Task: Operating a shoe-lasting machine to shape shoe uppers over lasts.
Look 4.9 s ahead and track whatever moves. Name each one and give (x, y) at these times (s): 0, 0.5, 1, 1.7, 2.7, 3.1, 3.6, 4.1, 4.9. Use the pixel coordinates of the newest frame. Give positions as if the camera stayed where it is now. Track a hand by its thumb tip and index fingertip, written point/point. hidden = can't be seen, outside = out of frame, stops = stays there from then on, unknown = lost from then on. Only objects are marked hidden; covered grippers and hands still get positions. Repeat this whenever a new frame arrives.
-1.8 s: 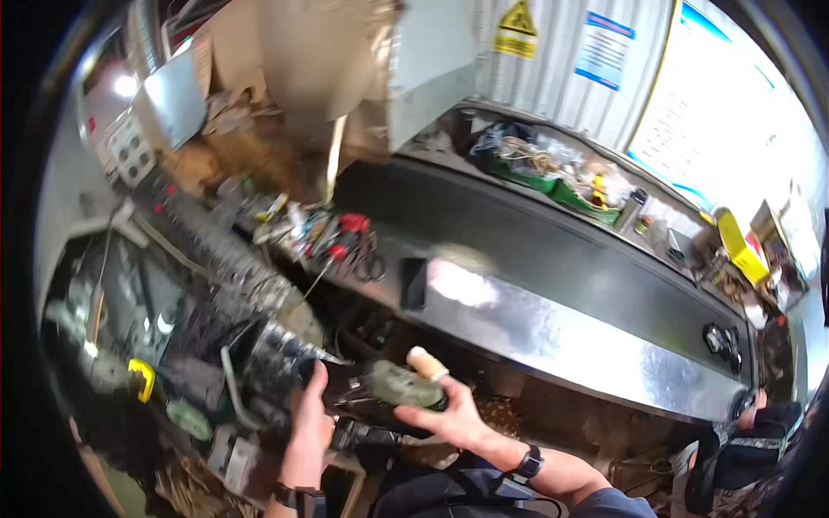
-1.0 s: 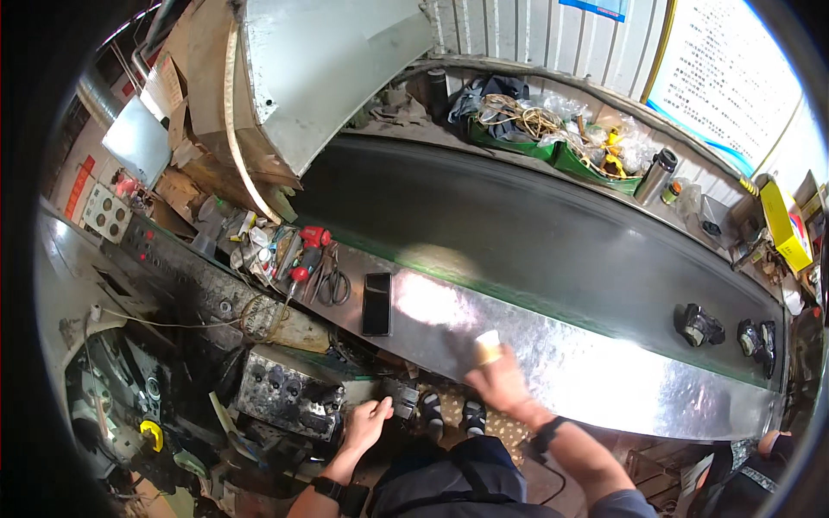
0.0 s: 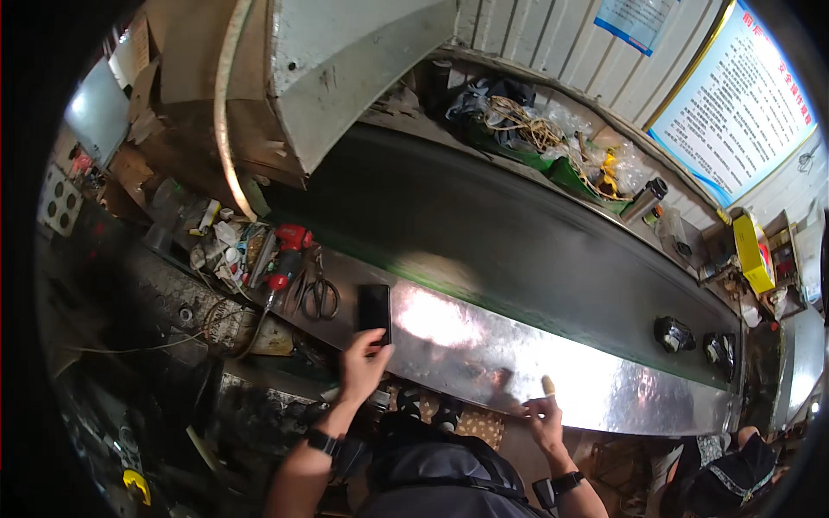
black shoe on green last: (174, 513) (174, 513) (167, 503) (418, 424) (517, 398) (527, 383) (667, 318) stops
left hand: (384, 349)/(378, 340) (197, 510)/outside (196, 503)/(176, 497) (327, 413)/(356, 408) (500, 426)/(521, 390) (431, 409)/(430, 391) (361, 439)/(353, 427) (353, 469)/(345, 457) (276, 512)/(269, 500)
right hand: (531, 406)/(542, 387) (449, 352)/(445, 329) (461, 348)/(464, 319) (483, 403)/(486, 343) (516, 402)/(524, 371) (571, 394)/(572, 368) (514, 368)/(518, 338) (511, 373)/(515, 347) (434, 444)/(433, 430)

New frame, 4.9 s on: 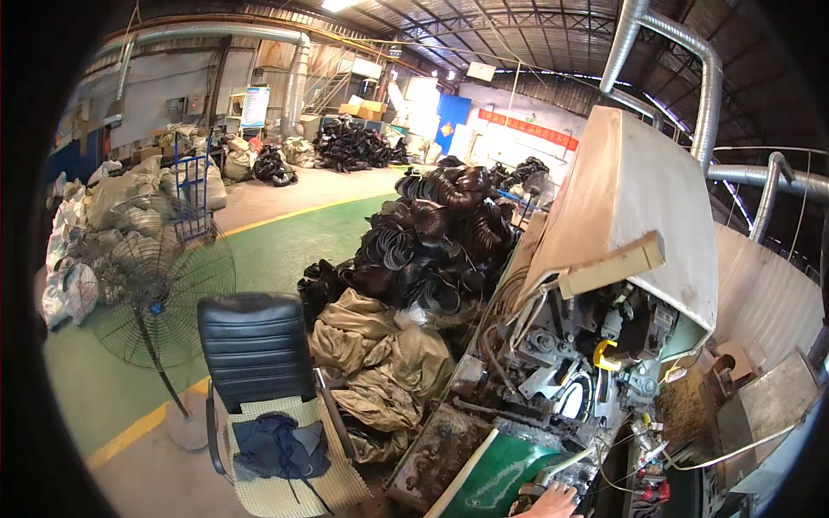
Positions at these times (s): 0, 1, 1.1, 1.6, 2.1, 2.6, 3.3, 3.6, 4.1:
left hand: outside/(569, 514) outside/(573, 512) outside/(573, 511) (566, 517)/(563, 510) outside/(568, 511) (566, 515)/(558, 502) (560, 513)/(550, 497) (561, 499)/(546, 491) (562, 488)/(549, 484)

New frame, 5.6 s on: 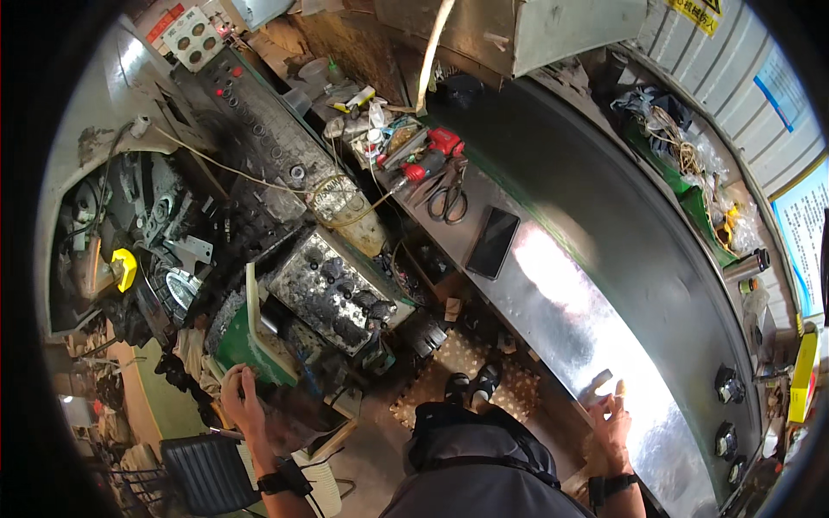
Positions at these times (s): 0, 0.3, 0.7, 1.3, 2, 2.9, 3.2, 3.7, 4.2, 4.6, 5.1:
loose yellowish hose piece: hidden hidden hidden hidden (426, 246) (416, 242) (439, 252) (426, 265) (421, 276) (420, 289) (420, 270)
left hand: (243, 372)/(243, 369) (241, 370)/(244, 370) (382, 291)/(383, 283) (411, 272)/(392, 263) (428, 257)/(420, 253) (413, 256)/(403, 251) (444, 259)/(438, 248) (471, 247)/(467, 242) (475, 276)/(473, 259) (465, 269)/(464, 264) (446, 232)/(440, 228)
right hand: (605, 401)/(616, 384) (591, 357)/(596, 349) (550, 327)/(552, 324) (557, 360)/(572, 319) (584, 370)/(596, 336) (574, 369)/(586, 341) (572, 369)/(584, 342) (582, 370)/(584, 352) (563, 355)/(568, 337) (555, 352)/(561, 335) (555, 351)/(562, 335)

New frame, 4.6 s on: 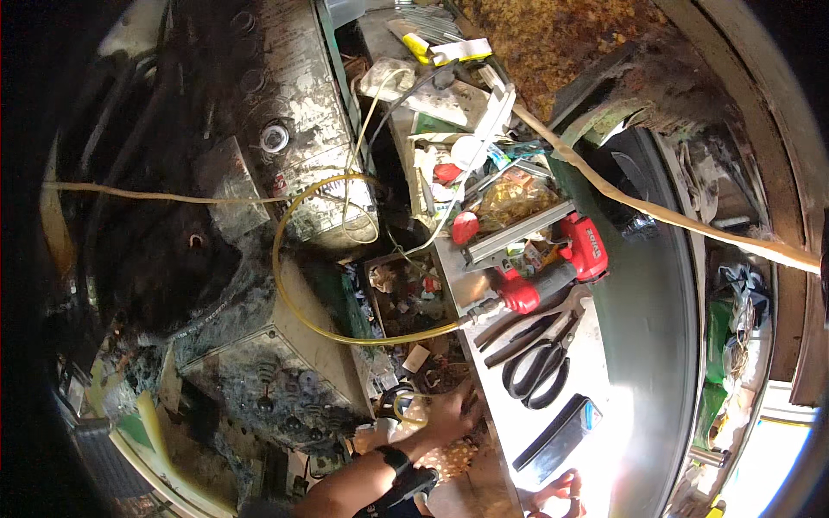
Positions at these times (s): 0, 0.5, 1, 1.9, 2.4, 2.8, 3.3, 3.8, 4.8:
loose yellowish hose piece: (407, 399) (407, 347) (407, 308) hidden hidden hidden hidden hidden hidden
left hand: (480, 401)/(479, 388) (464, 319)/(457, 304) (436, 364)/(408, 353) (470, 286)/(467, 285) (456, 294)/(450, 291) (470, 354)/(464, 350) (475, 346)/(469, 339) (469, 344)/(461, 342) (483, 402)/(480, 398)
right hand: (532, 500)/(545, 486) (533, 500)/(546, 487) (546, 503)/(560, 488) outside/(580, 496) outside/(580, 498) outside/(588, 494) outside/(578, 500) outside/(599, 514) outside/(507, 508)

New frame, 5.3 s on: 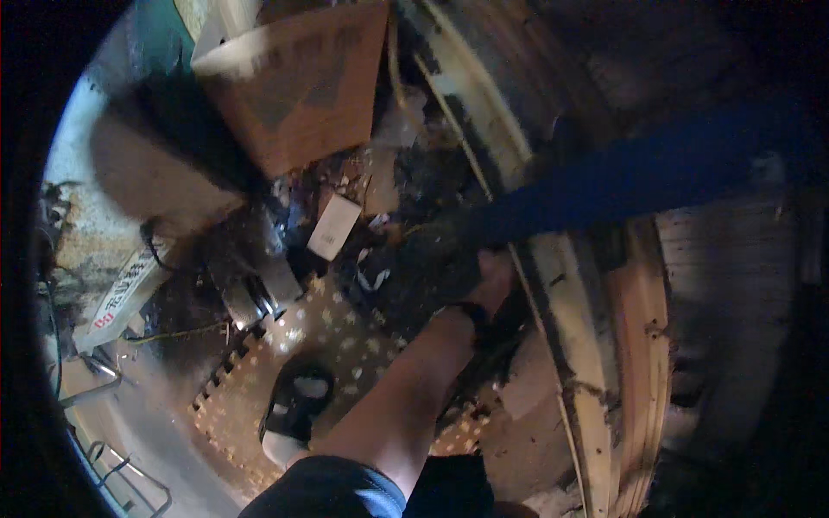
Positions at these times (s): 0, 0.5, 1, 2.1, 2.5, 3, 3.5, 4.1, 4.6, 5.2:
black leather shoe upper: hidden hidden hidden hidden hidden (822, 327) hidden hidden outside (612, 502)
left hand: (504, 261)/(500, 252) (512, 305)/(516, 300) (516, 304)/(518, 299) outside unknown
right hand: outside/(572, 513) outside/(563, 503) outside unknown

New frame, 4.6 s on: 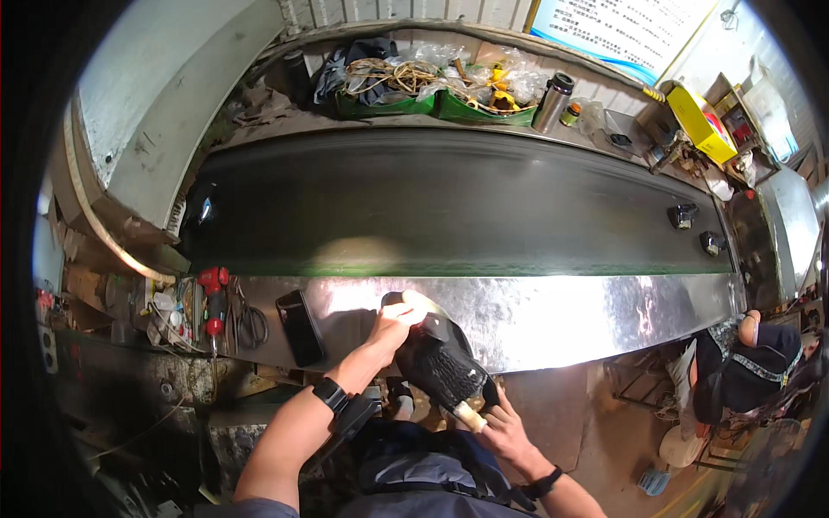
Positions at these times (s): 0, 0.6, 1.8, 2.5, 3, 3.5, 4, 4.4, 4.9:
black leather shoe upper: (440, 363) (444, 355) (258, 483) (224, 467) (231, 471) (238, 471) (237, 475) (232, 480) (227, 471)
green shoe last with white insole: (425, 315) hidden outside outside outside outside outside outside outside
left hand: (424, 303)/(427, 310) (438, 311)/(408, 306) outside outside outside outside outside outside outside
right hand: (472, 428)/(472, 415) (465, 405)/(485, 364) outside outside outside outside/(210, 514) outside outside outside

